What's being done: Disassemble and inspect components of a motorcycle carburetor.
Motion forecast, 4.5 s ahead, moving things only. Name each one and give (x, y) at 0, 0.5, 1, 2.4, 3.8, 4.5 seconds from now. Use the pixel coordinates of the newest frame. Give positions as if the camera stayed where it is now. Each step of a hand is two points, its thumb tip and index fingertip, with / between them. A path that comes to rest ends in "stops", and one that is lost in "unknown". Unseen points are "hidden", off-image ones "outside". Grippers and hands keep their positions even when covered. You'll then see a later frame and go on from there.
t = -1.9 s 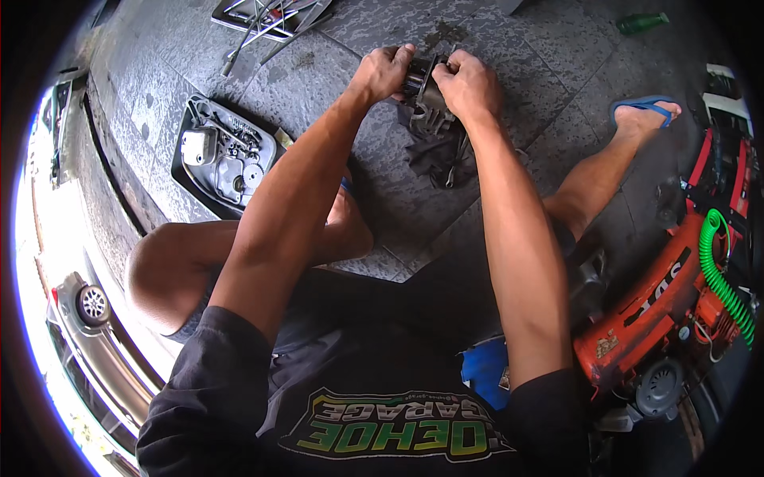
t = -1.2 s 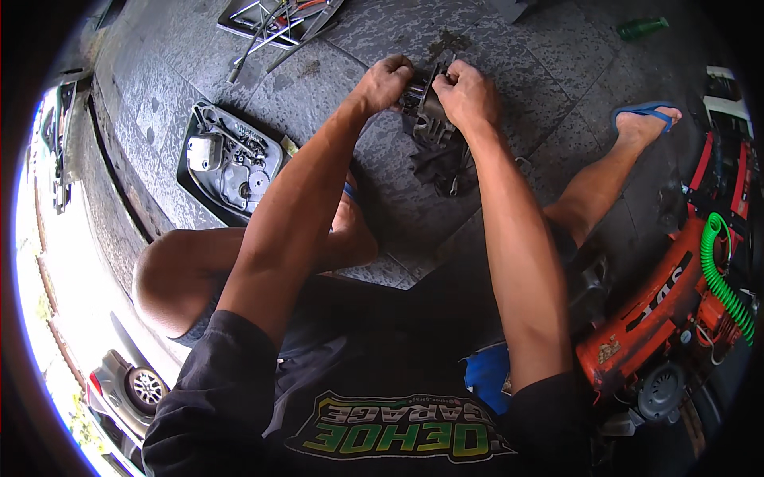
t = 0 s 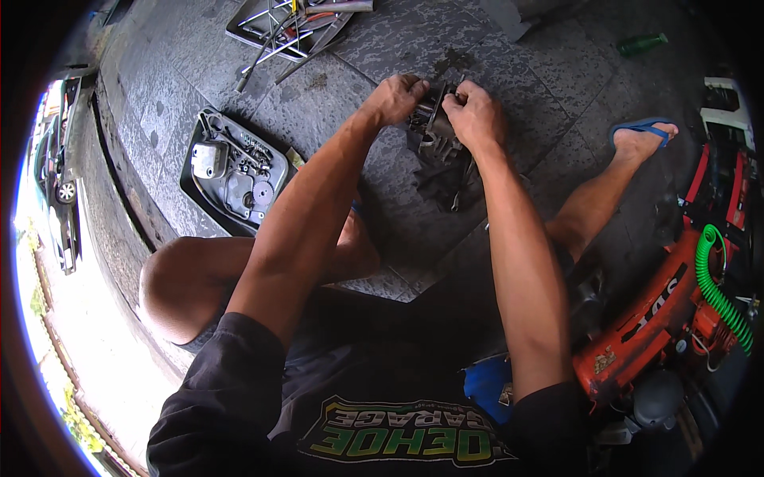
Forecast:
left hand: (431, 80)/(425, 86) (421, 82)/(420, 86) (423, 80)/(415, 87) (418, 91)/(419, 94) (421, 92)/(419, 97) (424, 96)/(426, 94)
right hand: (448, 93)/(458, 95) (449, 93)/(458, 93) (447, 94)/(457, 97) (505, 122)/(509, 122) (481, 95)/(484, 87) (473, 67)/(471, 59)

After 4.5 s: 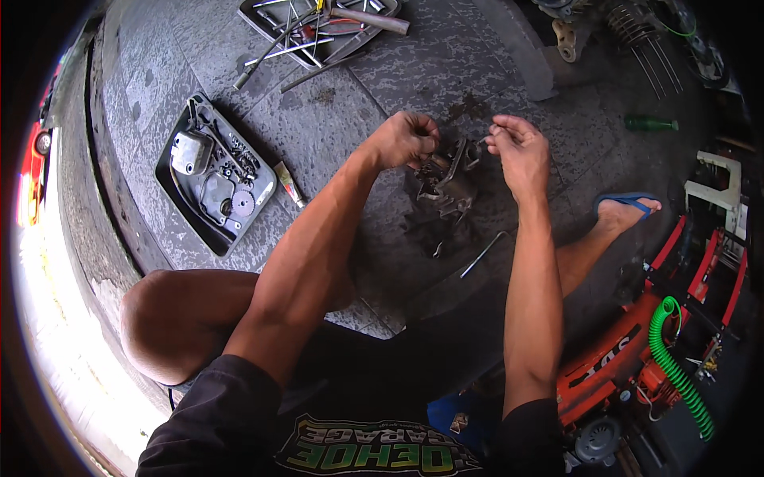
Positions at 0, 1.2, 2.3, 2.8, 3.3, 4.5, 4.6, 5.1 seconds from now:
metal engine cylinder head: (448, 181) (446, 183) (446, 180) (446, 180) (483, 191) (447, 171) (446, 174) (446, 227)
dark cloth rag: (434, 230) (434, 230) (434, 230) (434, 230) (419, 155) (419, 135) (423, 133) (426, 144)
left hand: (436, 143)/(438, 140) (446, 138)/(446, 140) (445, 136)/(439, 141) (440, 139)/(434, 145) (479, 147)/(467, 147) (421, 131)/(422, 131) (425, 138)/(428, 138) (444, 180)/(447, 175)
right hand: (494, 127)/(494, 117) (457, 143)/(456, 137) (458, 142)/(453, 131) (476, 127)/(476, 124) (507, 133)/(499, 132) (483, 149)/(488, 125) (485, 157)/(492, 131) (478, 211)/(497, 190)

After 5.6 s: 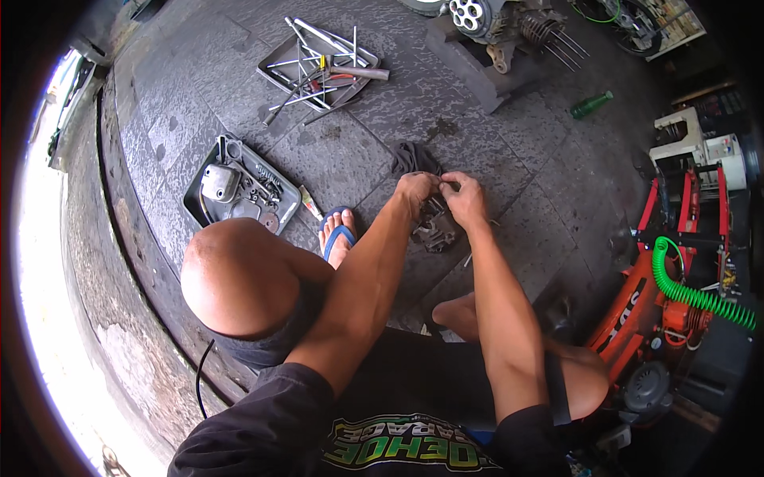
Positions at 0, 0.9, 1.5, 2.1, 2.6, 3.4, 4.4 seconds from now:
left hand: (439, 177)/(442, 176) (439, 181)/(436, 188) (440, 188)/(430, 186) (441, 190)/(437, 188) stops
right hand: (448, 180)/(449, 172) (451, 188)/(453, 187) (446, 194)/(445, 192) stops

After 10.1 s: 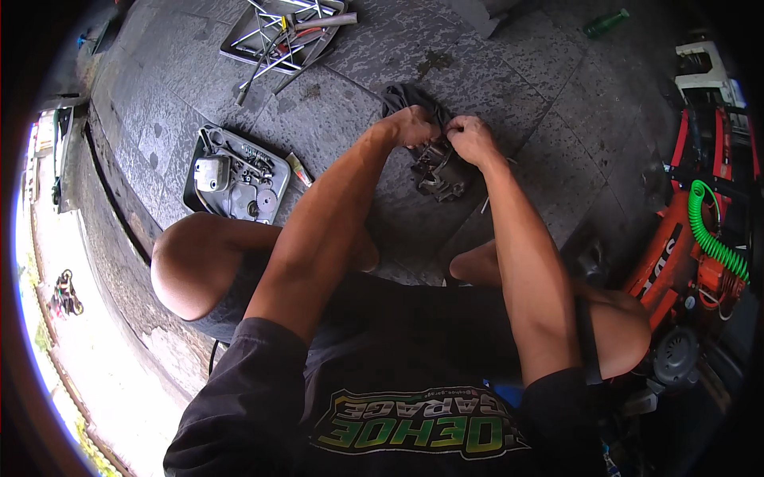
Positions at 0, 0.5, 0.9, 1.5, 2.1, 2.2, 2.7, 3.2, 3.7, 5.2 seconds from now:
metal engine cylinder head: (439, 171) (439, 170) (439, 171) (440, 171) (438, 170) (438, 170) (437, 170) (444, 166) (424, 164) (423, 163)
left hand: (438, 132)/(431, 137) (440, 131)/(435, 137) (438, 133)/(433, 138) (436, 133)/(434, 137) (438, 129)/(431, 137) (441, 132)/(431, 139) (440, 132)/(431, 138) (438, 122)/(430, 136) (427, 127)/(422, 138) (408, 110)/(398, 103)
right hand: (451, 128)/(448, 125) (456, 131)/(453, 128) (455, 133)/(452, 132) (453, 133)/(449, 131) (453, 133)/(450, 130) (454, 133)/(452, 127) (455, 132)/(453, 127) (454, 130)/(449, 123) (432, 136)/(431, 117) (450, 158)/(450, 155)

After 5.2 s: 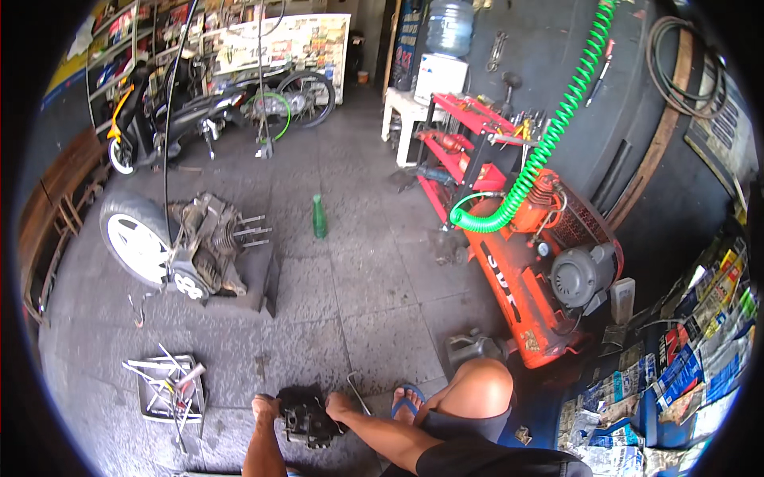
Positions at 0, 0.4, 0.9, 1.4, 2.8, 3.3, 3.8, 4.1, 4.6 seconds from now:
round red tool tin: hidden hidden (456, 162) (478, 165) (356, 285) stops
bunch of slim metal tools: hidden hidden hidden hidden (368, 285) (356, 293) (343, 310) (339, 339) (344, 332)
left hand: (281, 398)/(272, 397) (270, 276)/(258, 285) (270, 344)/(262, 350) (202, 465)/(199, 466) outside (231, 471)/outside (345, 298)/(349, 305) (334, 330)/(341, 332) (343, 322)/(348, 325)
right hand: (329, 403)/(328, 401) (336, 251)/(339, 253) (438, 183)/(434, 187) (480, 165)/(476, 167) (372, 292)/(375, 295) (355, 295)/(357, 285) (355, 317)/(353, 308) (358, 289)/(356, 287) (351, 293)/(353, 283)

